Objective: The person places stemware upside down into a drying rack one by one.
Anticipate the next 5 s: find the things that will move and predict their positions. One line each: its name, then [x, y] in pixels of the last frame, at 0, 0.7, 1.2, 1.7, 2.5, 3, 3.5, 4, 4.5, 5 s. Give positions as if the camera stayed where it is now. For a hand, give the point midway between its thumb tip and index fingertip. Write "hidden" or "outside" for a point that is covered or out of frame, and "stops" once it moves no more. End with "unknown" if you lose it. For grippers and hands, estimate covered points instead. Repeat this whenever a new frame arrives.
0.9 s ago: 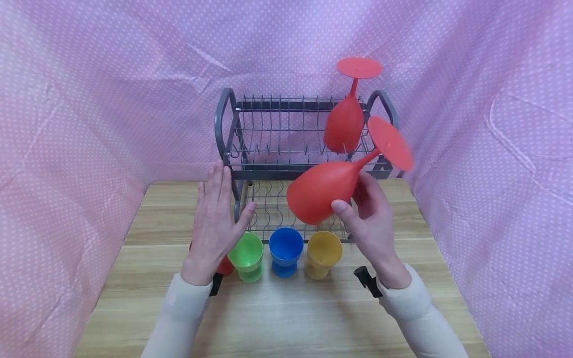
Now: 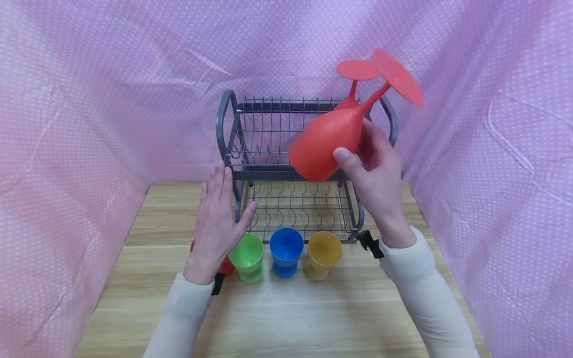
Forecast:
red plastic wine glass: [337, 136] [328, 106] [319, 98] [310, 101] [301, 112] [300, 114] stops
right hand: [342, 131] [334, 99] [323, 92] [310, 97] [303, 108] [301, 111] [301, 109] [311, 106] [328, 127] [335, 160]

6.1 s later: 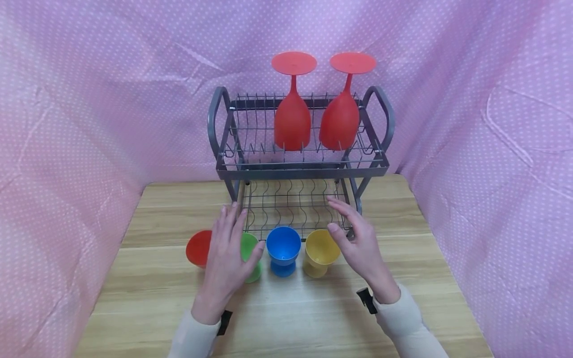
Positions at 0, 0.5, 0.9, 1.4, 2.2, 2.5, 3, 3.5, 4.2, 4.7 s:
yellow plastic wine glass: [321, 253] [321, 253] [321, 253] [321, 253] [322, 252] [321, 252] [327, 248] [327, 243] [323, 241] [317, 243]
left hand: [252, 228] [251, 234] [252, 238] [255, 242] [257, 246] [258, 247] [263, 248] [270, 245] [274, 238] [284, 237]
right hand: [328, 214] [331, 227] [333, 236] [332, 247] [327, 253] [326, 254] [331, 251] [333, 246] [325, 247] [316, 248]

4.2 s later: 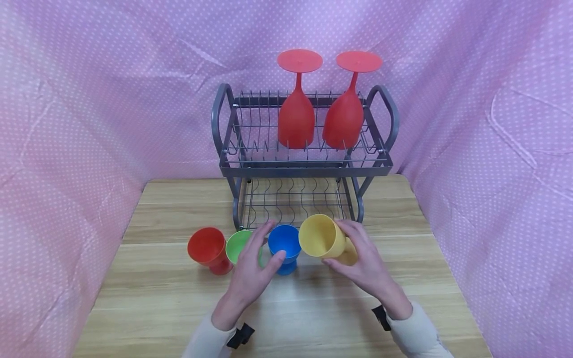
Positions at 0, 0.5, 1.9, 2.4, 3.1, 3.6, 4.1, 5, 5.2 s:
yellow plastic wine glass: [326, 240] [320, 242] [319, 245] [318, 244] [310, 237] [306, 235] [299, 229] [304, 224] [305, 224]
left hand: [277, 236] [286, 235] [300, 242] [298, 240] [285, 234] [277, 232] [266, 229] stops
right hand: [327, 245] [319, 247] [307, 254] [307, 254] [320, 245] [335, 235] [349, 222] [323, 224] [321, 224]

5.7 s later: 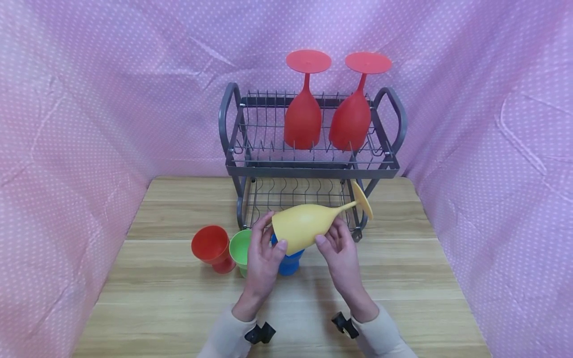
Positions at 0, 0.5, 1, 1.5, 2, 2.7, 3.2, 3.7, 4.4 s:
yellow plastic wine glass: [311, 224] [314, 219] [320, 212] [324, 201] [326, 189] [321, 164] [309, 140] [295, 114] [280, 86]
left hand: [276, 227] [276, 224] [260, 209] [242, 186] [243, 182] stops
right hand: [320, 225] [324, 219] [331, 210] [334, 199] [336, 188] [329, 160] [316, 136] [304, 109] [285, 82]

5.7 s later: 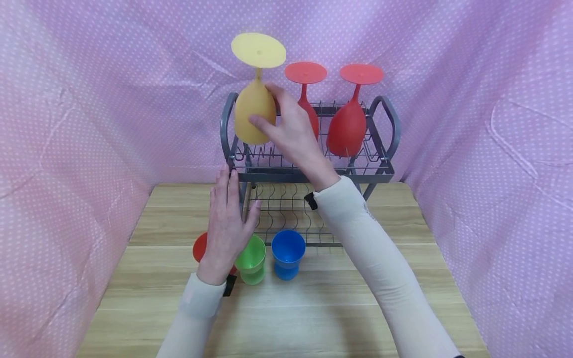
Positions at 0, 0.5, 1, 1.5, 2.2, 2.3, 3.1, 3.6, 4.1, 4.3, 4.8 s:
yellow plastic wine glass: [256, 102] [253, 111] [255, 119] stops
left hand: [243, 186] [243, 187] [243, 187] [244, 188] [240, 193] [241, 195] [254, 214] [266, 227] [271, 235] [270, 236] [264, 242]
right hand: [254, 99] [252, 108] [253, 116] [256, 112] [272, 121] [275, 124] [299, 166] [308, 196] [312, 224] [311, 233] [300, 245]

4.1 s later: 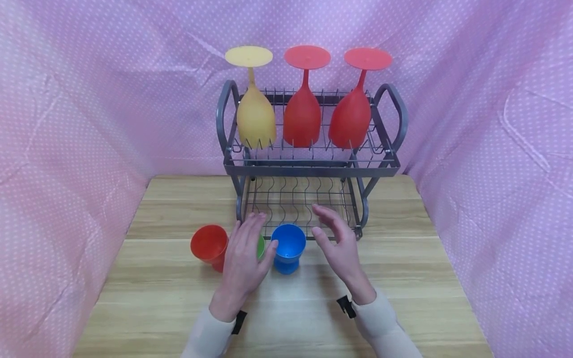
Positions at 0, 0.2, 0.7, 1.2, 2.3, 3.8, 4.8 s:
blue plastic wine glass: [288, 248] [288, 248] [288, 248] [288, 247] [306, 243] [317, 244] [315, 245]
left hand: [270, 231] [269, 231] [263, 237] [261, 244] [277, 241] [296, 245] [295, 243]
right hand: [313, 220] [312, 228] [300, 240] [293, 246] [308, 244] [306, 254] [300, 256]

